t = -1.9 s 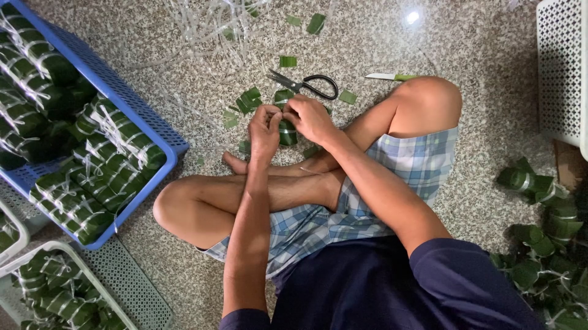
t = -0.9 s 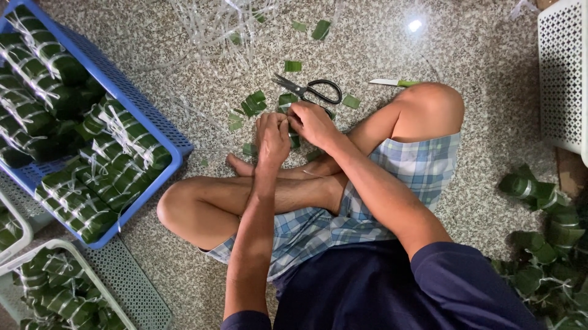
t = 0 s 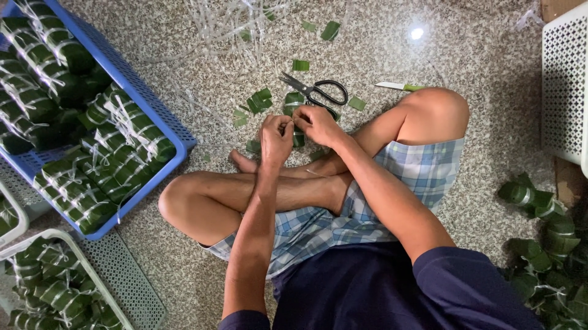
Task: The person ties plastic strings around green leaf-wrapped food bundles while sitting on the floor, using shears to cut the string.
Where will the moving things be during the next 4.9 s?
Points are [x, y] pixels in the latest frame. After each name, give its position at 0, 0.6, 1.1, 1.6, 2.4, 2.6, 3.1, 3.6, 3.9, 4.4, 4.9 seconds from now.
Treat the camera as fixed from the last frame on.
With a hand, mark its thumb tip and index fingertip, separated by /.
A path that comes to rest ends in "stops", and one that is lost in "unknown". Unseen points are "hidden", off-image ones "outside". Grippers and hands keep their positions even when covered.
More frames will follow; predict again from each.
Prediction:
green leaf-wrapped bundle: [295, 119] [296, 119] [296, 118] [301, 141] hidden hidden hidden hidden hidden hidden hidden
green leaf-wrapped bundle: [528, 198] [528, 198] [528, 198] [528, 198] [528, 198] [528, 198] [384, 91] [503, 157] [311, 112] [296, 107] [313, 122]
black-handled shears: [310, 90] [310, 90] [310, 90] [310, 90] [310, 90] [310, 90] [310, 90] [310, 90] [310, 90] [346, 97] [363, 91]
left hand: [289, 120]/[291, 120] [293, 125]/[291, 126] [289, 127]/[292, 125] [303, 123]/[311, 134] outside [166, 243]/[166, 239] [168, 259]/[158, 251] [302, 156]/[304, 136] [314, 149]/[296, 114] [296, 133]/[264, 102] [295, 149]/[296, 125]
right hand: [292, 120]/[292, 123] [295, 116]/[295, 120] [300, 117]/[306, 118] [309, 120]/[302, 128] [314, 139]/[318, 145] [429, 132]/[436, 125] [372, 118]/[372, 82] [473, 170]/[492, 138] [298, 111]/[301, 107] [342, 98]/[348, 83] [335, 117]/[328, 130]

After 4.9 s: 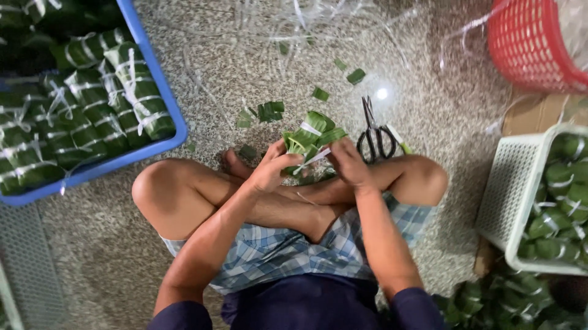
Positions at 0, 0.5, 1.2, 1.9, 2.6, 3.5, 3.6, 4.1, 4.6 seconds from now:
green leaf-wrapped bundle: [311, 139] [317, 151] [312, 171] [322, 137] [307, 160] [309, 150] [306, 150] [308, 141] [313, 143]
left hand: [307, 160]/[311, 139] [305, 156]/[297, 136] [297, 150]/[299, 149] [310, 166]/[312, 163] [292, 144]/[290, 142] [300, 150]/[300, 146] [304, 153]/[304, 148] [307, 154]/[312, 147] [318, 163]/[308, 133]
right hand: [339, 142]/[326, 151] [328, 147]/[320, 135] [313, 156]/[302, 166] [330, 142]/[328, 120] [309, 154]/[297, 152] [310, 159]/[302, 137] [309, 154]/[304, 131] [321, 142]/[307, 127] [344, 131]/[311, 127]

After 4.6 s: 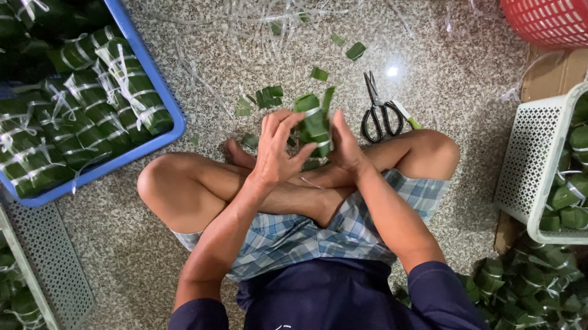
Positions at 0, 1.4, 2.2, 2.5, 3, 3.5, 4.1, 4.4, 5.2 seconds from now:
green leaf-wrapped bundle: [313, 126] [302, 121] [313, 116] [301, 125] [296, 125] [309, 123] [312, 126] [310, 128] [306, 118]
black-handled shears: [377, 104] [377, 104] [377, 104] [377, 104] [377, 104] [372, 105] [359, 115] [345, 122] [370, 96]
left hand: [316, 145]/[303, 114] [299, 133]/[293, 118] [301, 150]/[309, 142] [297, 123]/[287, 98] [292, 113]/[289, 110] [308, 115]/[305, 109] [310, 111]/[308, 106] [311, 114]/[310, 110] [264, 86]/[229, 82]
right hand: [340, 109]/[306, 108] [311, 128]/[319, 100] [312, 139]/[325, 101] [295, 146]/[308, 105] [320, 117]/[336, 92] [371, 129]/[389, 112] [355, 136]/[362, 111] [348, 140]/[363, 118] [366, 109]/[381, 96]

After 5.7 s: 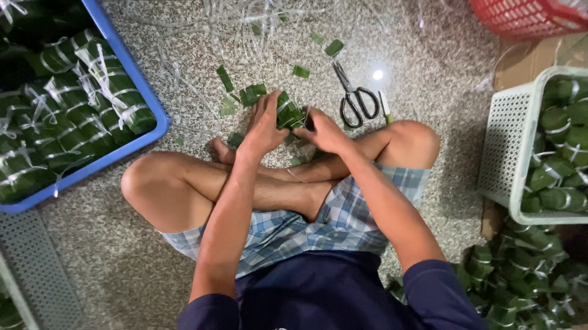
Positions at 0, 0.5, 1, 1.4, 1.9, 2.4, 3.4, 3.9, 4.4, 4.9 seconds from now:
green leaf-wrapped bundle: [289, 113] [294, 117] [303, 114] [311, 111] [315, 114] [306, 111] [305, 117] [305, 117] [307, 94] [261, 86]
left hand: [287, 134]/[279, 91] [291, 115]/[283, 89] [299, 122]/[293, 100] [309, 118]/[295, 92] [301, 114]/[297, 100] [314, 121]/[308, 111] [307, 121]/[296, 114] [301, 120]/[312, 121] [292, 113]/[286, 105] [274, 102]/[257, 86]
right hand: [289, 135]/[298, 112] [293, 120]/[301, 112] [307, 111]/[300, 105] [316, 107]/[308, 100] [328, 109]/[309, 121] [322, 111]/[308, 112] [306, 118]/[294, 111] [316, 124]/[308, 100] [300, 112]/[316, 82] [283, 125]/[284, 89]

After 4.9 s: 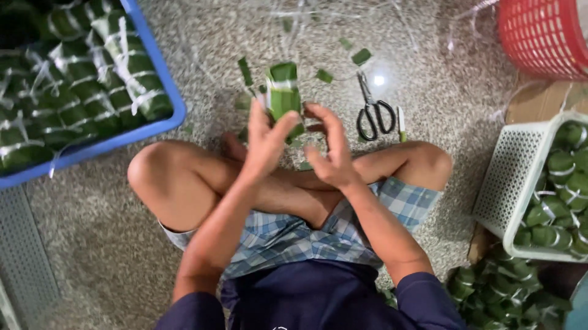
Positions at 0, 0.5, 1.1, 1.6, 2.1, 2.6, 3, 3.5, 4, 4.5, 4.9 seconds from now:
green leaf-wrapped bundle: [284, 99] [135, 77] [237, 89] [278, 117] [284, 128] stops
white plastic string: hidden hidden [508, 19] [357, 160] [327, 143] [445, 117] [462, 128] [328, 138] [326, 127] [331, 128] [323, 130]
left hand: [294, 116]/[277, 96] [157, 89]/[149, 65] [254, 108]/[247, 88] [298, 123]/[300, 105] [329, 139]/[325, 137] [305, 133]/[290, 148] [315, 144]/[321, 144] [332, 147]/[336, 150] [328, 132]/[325, 134] [329, 131]/[324, 134] [325, 129]/[325, 130]
right hand: [301, 144]/[309, 107] [228, 104]/[233, 105] outside [355, 132]/[357, 129] [315, 150]/[326, 154] outside outside [325, 162]/[316, 172] [330, 139]/[327, 135] [339, 131]/[337, 135] [349, 129]/[344, 129]

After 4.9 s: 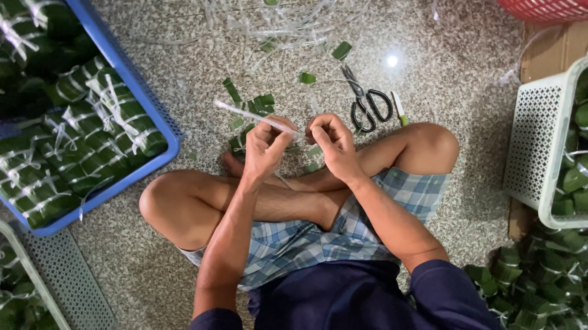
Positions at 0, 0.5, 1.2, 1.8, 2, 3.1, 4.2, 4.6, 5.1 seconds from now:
green leaf-wrapped bundle: [244, 139] [244, 139] [244, 139] [244, 139] [244, 139] [244, 139] [254, 127] [269, 137] [299, 153]
white plastic string: [292, 132] [294, 130] [285, 130] [298, 130] [298, 131] [388, 135] [387, 116] [384, 123] [331, 156]
left hand: [293, 130]/[293, 132] [298, 130]/[300, 137] [279, 120]/[282, 123] [295, 130]/[295, 129] [296, 135]/[300, 134] [253, 112]/[256, 112] [253, 147]/[245, 117] [286, 153]/[279, 125] [284, 147]/[300, 143]
right hand: [319, 126]/[314, 127] [296, 144]/[300, 140] [294, 165]/[295, 160] [297, 144]/[298, 145] [298, 141]/[299, 143] [460, 110]/[467, 116] [367, 74]/[359, 78] [309, 108]/[302, 108] [308, 148]/[295, 124]

